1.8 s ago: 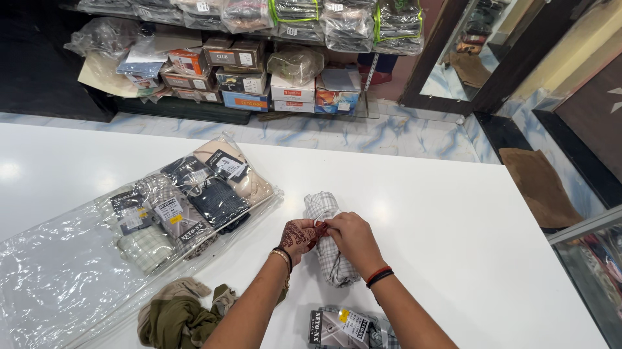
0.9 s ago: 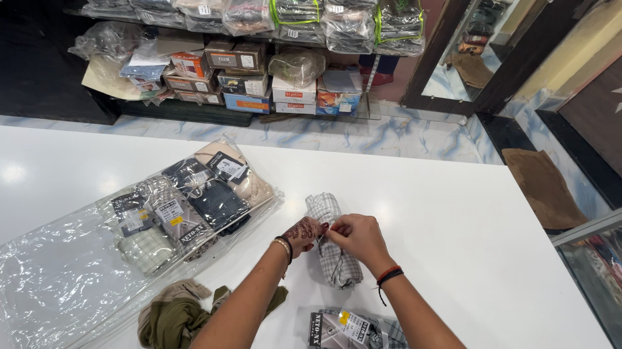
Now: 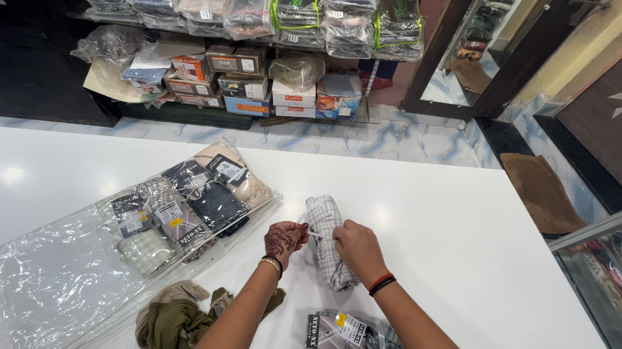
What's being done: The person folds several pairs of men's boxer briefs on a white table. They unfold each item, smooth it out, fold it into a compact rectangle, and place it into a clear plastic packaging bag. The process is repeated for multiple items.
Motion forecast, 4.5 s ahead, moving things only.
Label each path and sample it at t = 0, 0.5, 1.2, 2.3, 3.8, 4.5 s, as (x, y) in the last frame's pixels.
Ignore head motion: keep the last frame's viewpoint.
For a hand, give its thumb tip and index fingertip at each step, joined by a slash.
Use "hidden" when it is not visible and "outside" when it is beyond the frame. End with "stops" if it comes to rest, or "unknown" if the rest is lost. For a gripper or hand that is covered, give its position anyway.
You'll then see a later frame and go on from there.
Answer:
left hand: (309, 225)/(305, 227) (310, 251)/(301, 248) (325, 231)/(328, 225) (327, 241)/(329, 234) (313, 241)/(312, 238) (313, 236)/(312, 235)
right hand: (339, 239)/(338, 240) (338, 240)/(338, 239) (339, 238)/(339, 237) (330, 227)/(336, 229) (319, 243)/(316, 240) (322, 243)/(324, 239)

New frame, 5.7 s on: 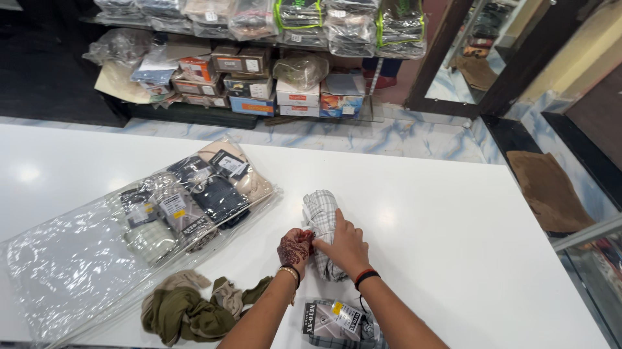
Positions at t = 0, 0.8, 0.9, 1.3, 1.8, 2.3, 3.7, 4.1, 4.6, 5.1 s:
white checked rolled garment: (326, 236) (325, 233) (324, 233) (310, 236) (287, 245) (255, 260) (201, 198) (173, 191) (186, 195) (171, 193)
clear plastic packaging bag with garments: (141, 233) (141, 233) (141, 233) (141, 233) (141, 233) (138, 240) (145, 224) (131, 219) (143, 220) (139, 224)
left hand: (311, 236)/(311, 234) (307, 240)/(309, 242) (308, 238)/(312, 244) (320, 228)/(299, 237) (289, 229)/(274, 231) (228, 238)/(231, 212) (220, 213)/(224, 193) (211, 227)/(198, 193) (215, 231)/(206, 199) (213, 230)/(204, 202)
right hand: (315, 244)/(340, 212) (312, 248)/(328, 208) (310, 248)/(326, 208) (310, 242)/(318, 209) (283, 257)/(302, 212) (271, 267)/(271, 236) (225, 207)/(223, 197) (212, 208)/(204, 185) (224, 216)/(229, 194) (217, 218)/(211, 195)

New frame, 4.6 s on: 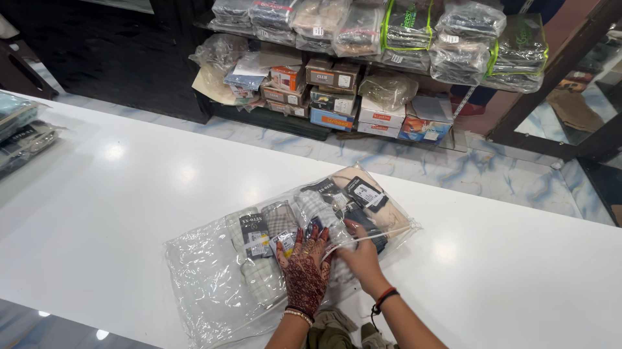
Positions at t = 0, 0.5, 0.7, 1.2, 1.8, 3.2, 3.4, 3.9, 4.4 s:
white checked rolled garment: (323, 228) (318, 227) (314, 227) (310, 221) (309, 224) (308, 223) (307, 229) stops
left hand: (328, 262)/(326, 229) (326, 260)/(322, 231) (327, 260)/(323, 232) (327, 262)/(324, 233) (323, 260)/(311, 232) (331, 270)/(313, 239) (332, 277)/(311, 246) (329, 256)/(311, 222) (333, 270)/(314, 228)
right hand: (340, 249)/(345, 225) (337, 251)/(336, 228) (336, 263)/(333, 229) (333, 235)/(333, 226) (332, 261)/(327, 227) (326, 252)/(328, 224) (338, 229)/(338, 206) (342, 220)/(341, 201) (337, 234)/(340, 220)

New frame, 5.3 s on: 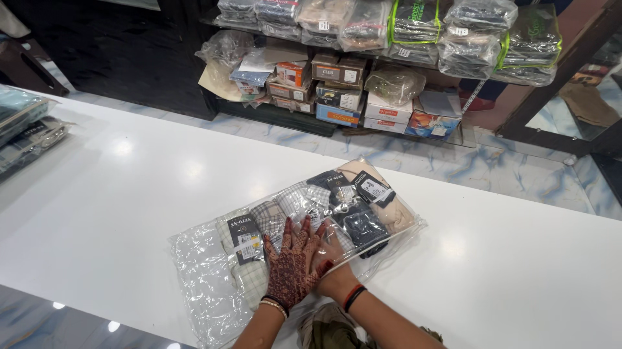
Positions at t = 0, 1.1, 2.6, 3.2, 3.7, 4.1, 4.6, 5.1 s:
clear plastic packaging bag with garments: (288, 244) (295, 247) (289, 246) (290, 242) (300, 238) (300, 237) (313, 242) (310, 241)
left hand: (335, 261)/(323, 222) (301, 262)/(277, 231) (340, 263)/(328, 228) (336, 264)/(321, 229) (362, 232)/(354, 206) (321, 210)/(297, 191) (358, 225)/(347, 202) (357, 202)/(335, 182)
right hand: (296, 272)/(288, 237) (297, 245)/(285, 221) (365, 245)/(370, 245) (319, 229)/(317, 203) (364, 206)/(369, 188) (368, 210)/(372, 193) (380, 220)/(389, 201) (384, 223)/(392, 204)

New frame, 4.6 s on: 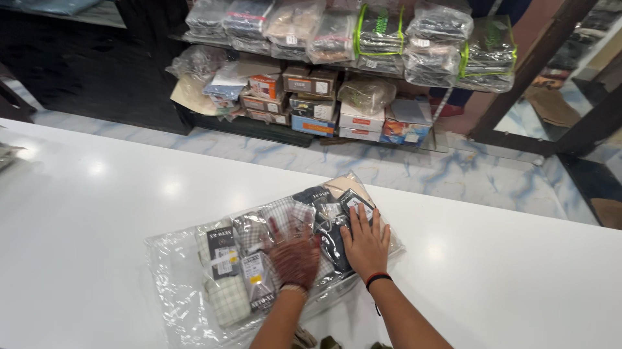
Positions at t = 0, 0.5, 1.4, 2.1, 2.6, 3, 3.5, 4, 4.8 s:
clear plastic packaging bag with garments: (270, 257) (268, 255) (278, 266) stops
left hand: (318, 236)/(307, 212) (319, 212)/(296, 192) (360, 275)/(346, 241) outside/(435, 343) outside outside (400, 313)/(393, 300) (382, 273)/(374, 267) (394, 296)/(382, 302)
right hand: (343, 229)/(352, 209) (346, 231)/(354, 211) (363, 268)/(371, 241) (397, 317)/(397, 286) (394, 321)/(395, 287) (396, 317)/(395, 288) (415, 289)/(403, 283) (400, 324)/(422, 293) (432, 345)/(434, 300)

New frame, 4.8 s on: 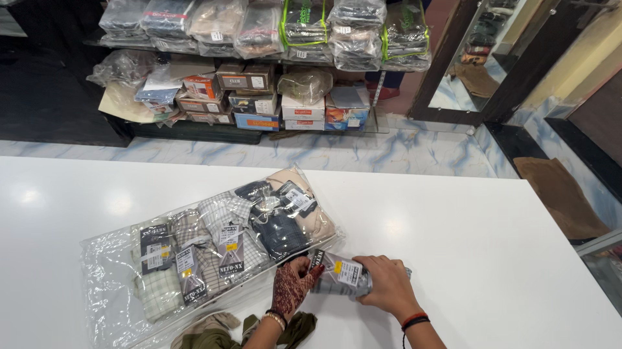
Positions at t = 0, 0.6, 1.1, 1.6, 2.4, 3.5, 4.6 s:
grey plaid rolled garment: (358, 276) (286, 216) (295, 221) (298, 221) (300, 225) (306, 230) (303, 250)
left hand: (322, 263)/(314, 271) (296, 227)/(270, 195) (296, 251)/(285, 218) (300, 248)/(284, 217) (300, 250)/(284, 218) (304, 250)/(284, 213) (308, 239)/(290, 237)
right hand: (358, 299)/(357, 259) (295, 257)/(318, 220) (321, 247)/(312, 214) (322, 241)/(322, 235) (321, 235)/(321, 248) (373, 238)/(376, 247) (314, 248)/(330, 237)

